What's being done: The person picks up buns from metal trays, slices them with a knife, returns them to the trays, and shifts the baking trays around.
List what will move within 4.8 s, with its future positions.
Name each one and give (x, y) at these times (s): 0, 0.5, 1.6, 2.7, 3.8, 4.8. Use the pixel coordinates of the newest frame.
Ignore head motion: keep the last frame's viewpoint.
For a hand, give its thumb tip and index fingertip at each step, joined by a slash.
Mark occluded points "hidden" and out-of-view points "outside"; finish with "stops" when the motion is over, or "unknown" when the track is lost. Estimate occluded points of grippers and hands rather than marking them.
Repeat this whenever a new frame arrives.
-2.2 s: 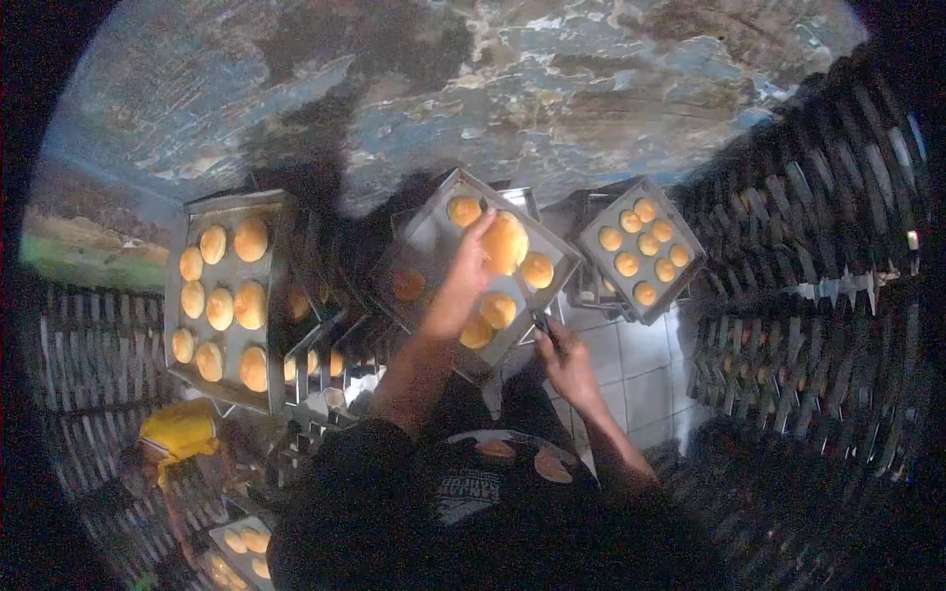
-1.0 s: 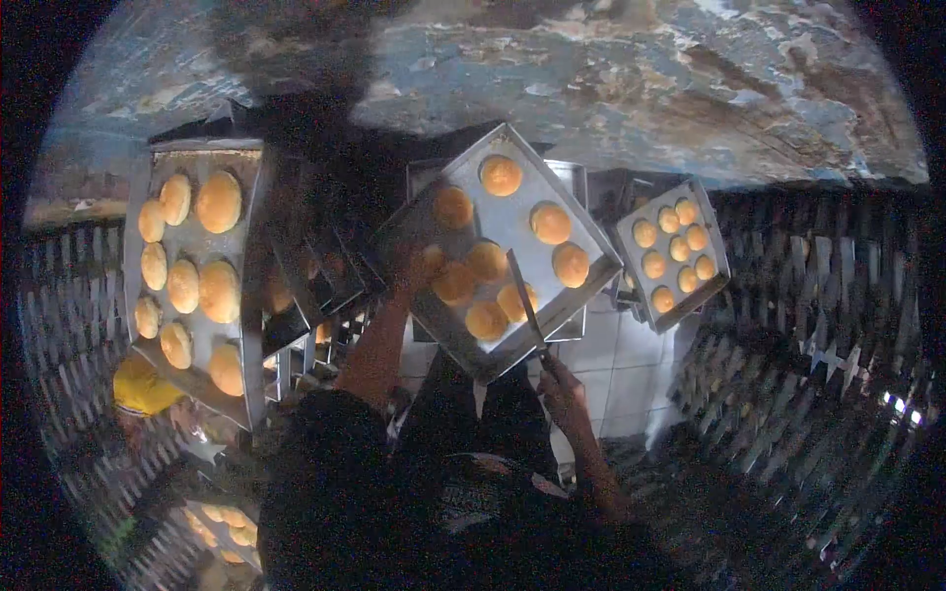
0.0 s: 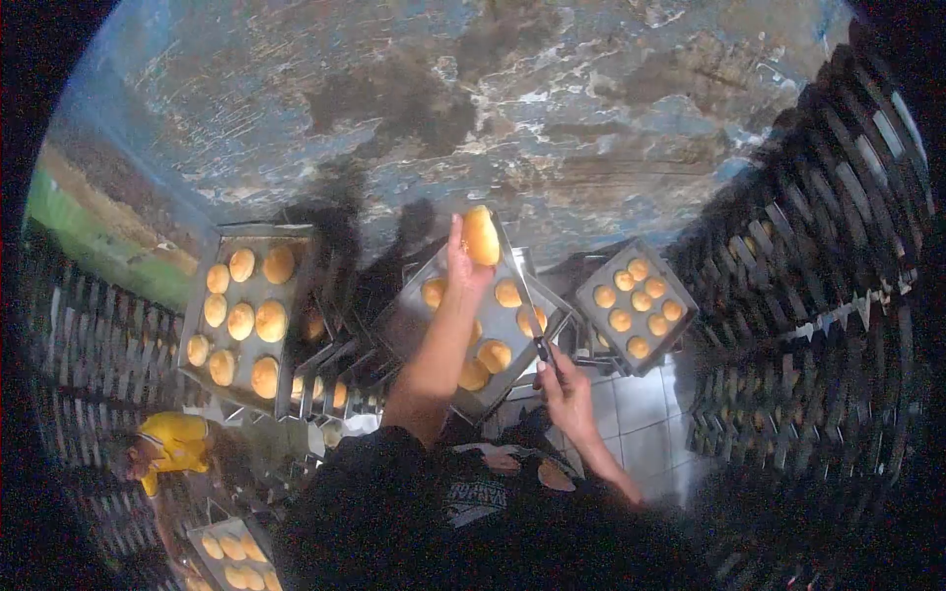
long knife with black handle: (525, 295) (537, 256) (525, 309) (474, 328) (497, 369) (546, 338)
round golden bun: (480, 236) (518, 272) (494, 274) (448, 293) (441, 346) (473, 302)
left hand: (454, 216)/(479, 215) (505, 241)/(518, 241) (488, 247)/(500, 248) (435, 271)/(450, 273) (436, 329)/(430, 330) (450, 295)/(459, 283)
right hand: (543, 367)/(546, 345) (559, 313)/(559, 296) (538, 355)/(539, 339) (491, 360)/(493, 344) (513, 406)/(514, 404) (568, 401)/(558, 393)

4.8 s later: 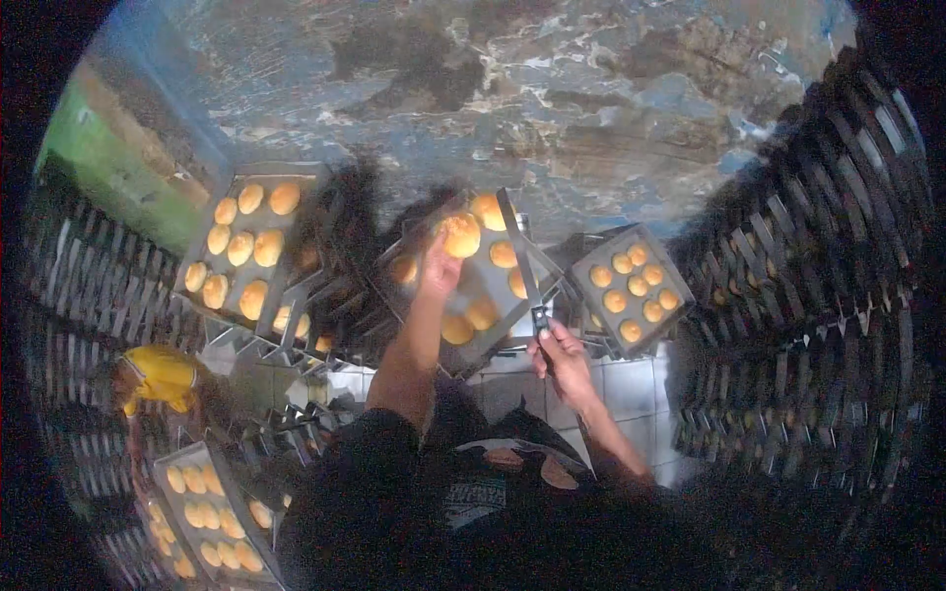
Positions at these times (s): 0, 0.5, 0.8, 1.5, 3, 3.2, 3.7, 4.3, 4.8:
long knife with black handle: (525, 266) (534, 321) (483, 285) (449, 227) (545, 279) (536, 258) (535, 267) (510, 280) (486, 271)
round golden bun: (461, 235) (457, 327) (452, 326) (417, 242) (508, 245) (517, 252) (503, 233) (481, 229) (468, 228)
left hand: (439, 227)/(451, 220) (445, 320)/(458, 320) (449, 318)/(452, 316) (395, 223)/(417, 221) (488, 198)/(506, 209) (505, 208)/(514, 215) (479, 186)/(504, 195) (450, 206)/(476, 203) (439, 218)/(460, 219)
right hand: (543, 332)/(533, 326) (548, 371)/(544, 377) (486, 312)/(480, 313) (467, 286)/(473, 271) (568, 353)/(573, 320) (556, 321)/(563, 290) (547, 309)/(550, 283) (523, 334)/(528, 312) (491, 301)/(500, 280)

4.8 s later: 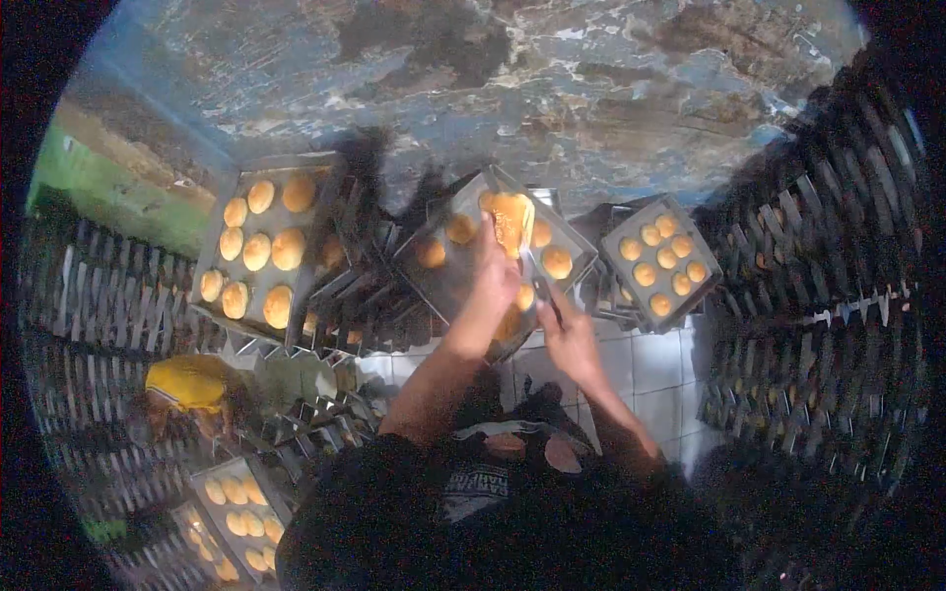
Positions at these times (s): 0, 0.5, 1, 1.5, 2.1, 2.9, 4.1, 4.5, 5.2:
long knife with black handle: (537, 273) (493, 251) (500, 305) (553, 333) (583, 302) (589, 291) (600, 318) (603, 341) (584, 312)
round golden bun: (511, 223) (483, 221) (444, 252) (453, 273) stops
round golden bun: (487, 310) (487, 310) (487, 310) (493, 311) (510, 303) (535, 214) (561, 252) (544, 238) (543, 248)
left hand: (479, 213)/(501, 211) (477, 229)/(483, 220) (429, 252)/(441, 255) (508, 319)/(495, 305) (503, 292)/(506, 287) (503, 185)/(533, 188) (534, 201)/(580, 223) (531, 202)/(555, 219) (511, 203)/(549, 215)
right hand: (544, 306)/(551, 281) (507, 280)/(510, 260) (522, 349)/(523, 340) (560, 365)/(563, 357) (601, 359)/(592, 358) (608, 374)/(614, 339) (603, 375)/(621, 336) (612, 398)/(627, 361) (597, 367)/(608, 335)

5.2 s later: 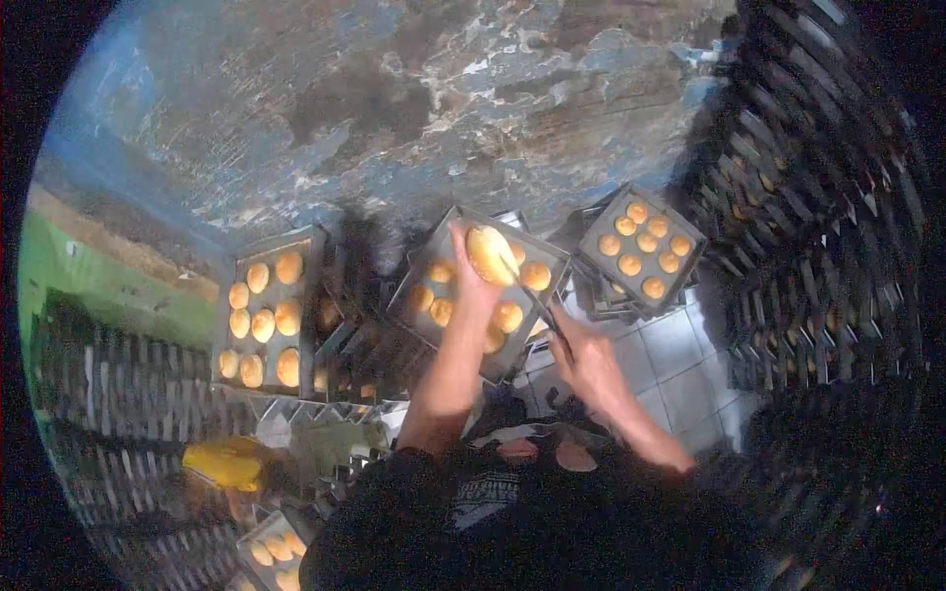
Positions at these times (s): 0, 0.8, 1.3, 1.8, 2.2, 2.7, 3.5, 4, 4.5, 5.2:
long knife with black handle: (528, 294) (511, 275) (486, 286) (486, 307) (545, 333) (537, 331) (514, 349) (485, 272) (524, 267) (538, 271)
round golden bun: (491, 256) (500, 267) (479, 277) (471, 289) stops
round golden bun: (492, 338) (492, 338) (492, 338) (492, 338) (492, 338) (490, 336) (477, 356) (443, 279) (474, 228) (494, 235)
left hand: (446, 224)/(484, 225) (455, 237)/(489, 236) (438, 253)/(467, 252) (441, 261)/(458, 263) (480, 284)/(465, 280) (503, 328)/(488, 320) (489, 352)/(479, 348) (409, 263)/(434, 258) (436, 200)/(470, 205) (461, 204)/(490, 208)
right hand: (554, 340)/(557, 308) (528, 304)/(528, 283) (504, 311)/(502, 293) (503, 331)/(505, 321) (549, 360)/(551, 359) (553, 362)/(558, 355) (535, 368)/(534, 361) (517, 325)/(518, 310) (560, 334)/(562, 304) (574, 335)/(573, 304)

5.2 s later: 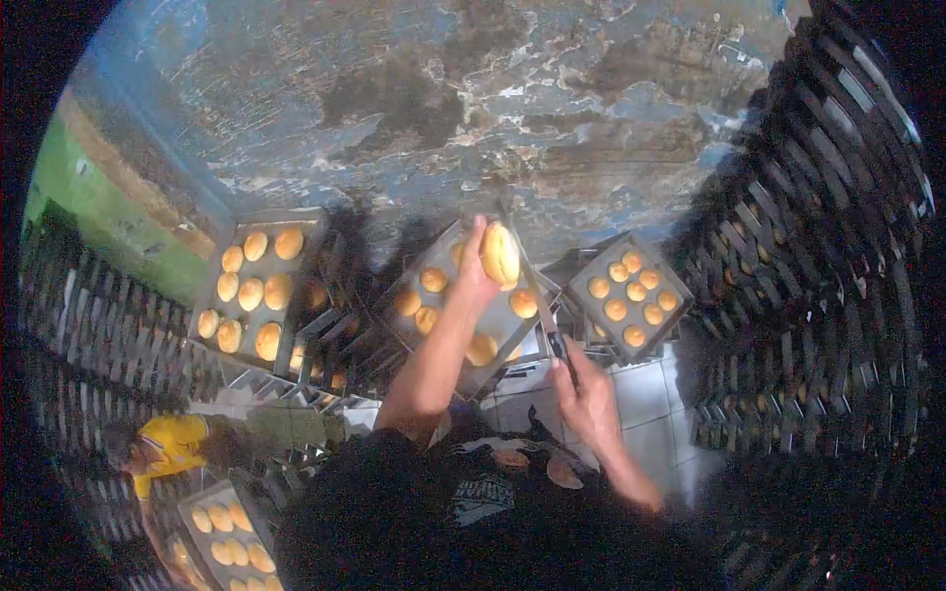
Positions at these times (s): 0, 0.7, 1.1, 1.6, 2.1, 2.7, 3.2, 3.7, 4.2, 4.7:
long knife with black handle: (537, 295) (535, 273) (519, 284) (521, 290) (507, 291) (489, 305) (467, 314) (489, 378) (540, 383) (536, 335)
round golden bun: (500, 254) (511, 262) (494, 253) (501, 254) (487, 251) (471, 264) (458, 287) (452, 341) (446, 352) (446, 352)
round golden bun: (480, 349) (480, 349) (480, 349) (480, 349) (480, 349) (480, 349) (480, 349) (480, 349) (483, 364) (483, 327)
left hand: (476, 219)/(500, 228) (482, 227)/(507, 227) (463, 227)/(491, 227) (476, 230)/(498, 229) (456, 231)/(482, 231) (445, 252)/(470, 251) (437, 282)/(461, 281) (439, 332)/(445, 340) (491, 366)/(487, 353) (478, 316)/(481, 312)
right hand: (559, 361)/(563, 333) (549, 327)/(553, 302) (535, 339)/(539, 321) (530, 332)/(536, 307) (517, 328)/(522, 313) (497, 338)/(502, 328) (475, 342)/(480, 327) (504, 417)/(506, 415) (550, 423)/(553, 416) (548, 390)/(547, 385)

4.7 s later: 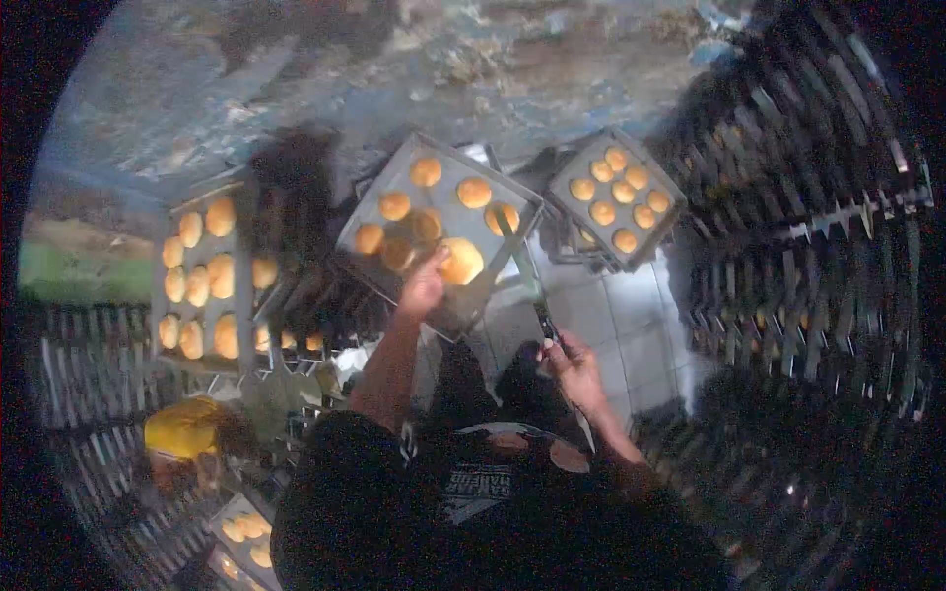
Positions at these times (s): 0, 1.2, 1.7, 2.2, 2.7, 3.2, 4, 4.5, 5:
long knife with black handle: (528, 275) (490, 254) (469, 301) (513, 299) (505, 276) (502, 283) (474, 290) (530, 349) (545, 380)
round golden bun: (460, 262) (435, 232) (413, 250) (477, 251) (462, 215) (460, 221) (457, 250) (463, 267) (463, 267)
left hand: (452, 253)/(455, 246) (395, 206)/(404, 188) (380, 222)/(382, 205) (455, 216)/(451, 187) (415, 200)/(443, 184) (430, 198)/(439, 184) (436, 229)/(446, 225) (446, 266)/(432, 253) (439, 225)/(421, 200)
right hand: (550, 343)/(547, 333) (532, 341)/(531, 312) (507, 375)/(504, 344) (528, 345)/(523, 317) (517, 320)/(505, 305) (526, 335)/(516, 323) (489, 321)/(487, 320) (542, 383)/(540, 380) (551, 407)/(555, 402)

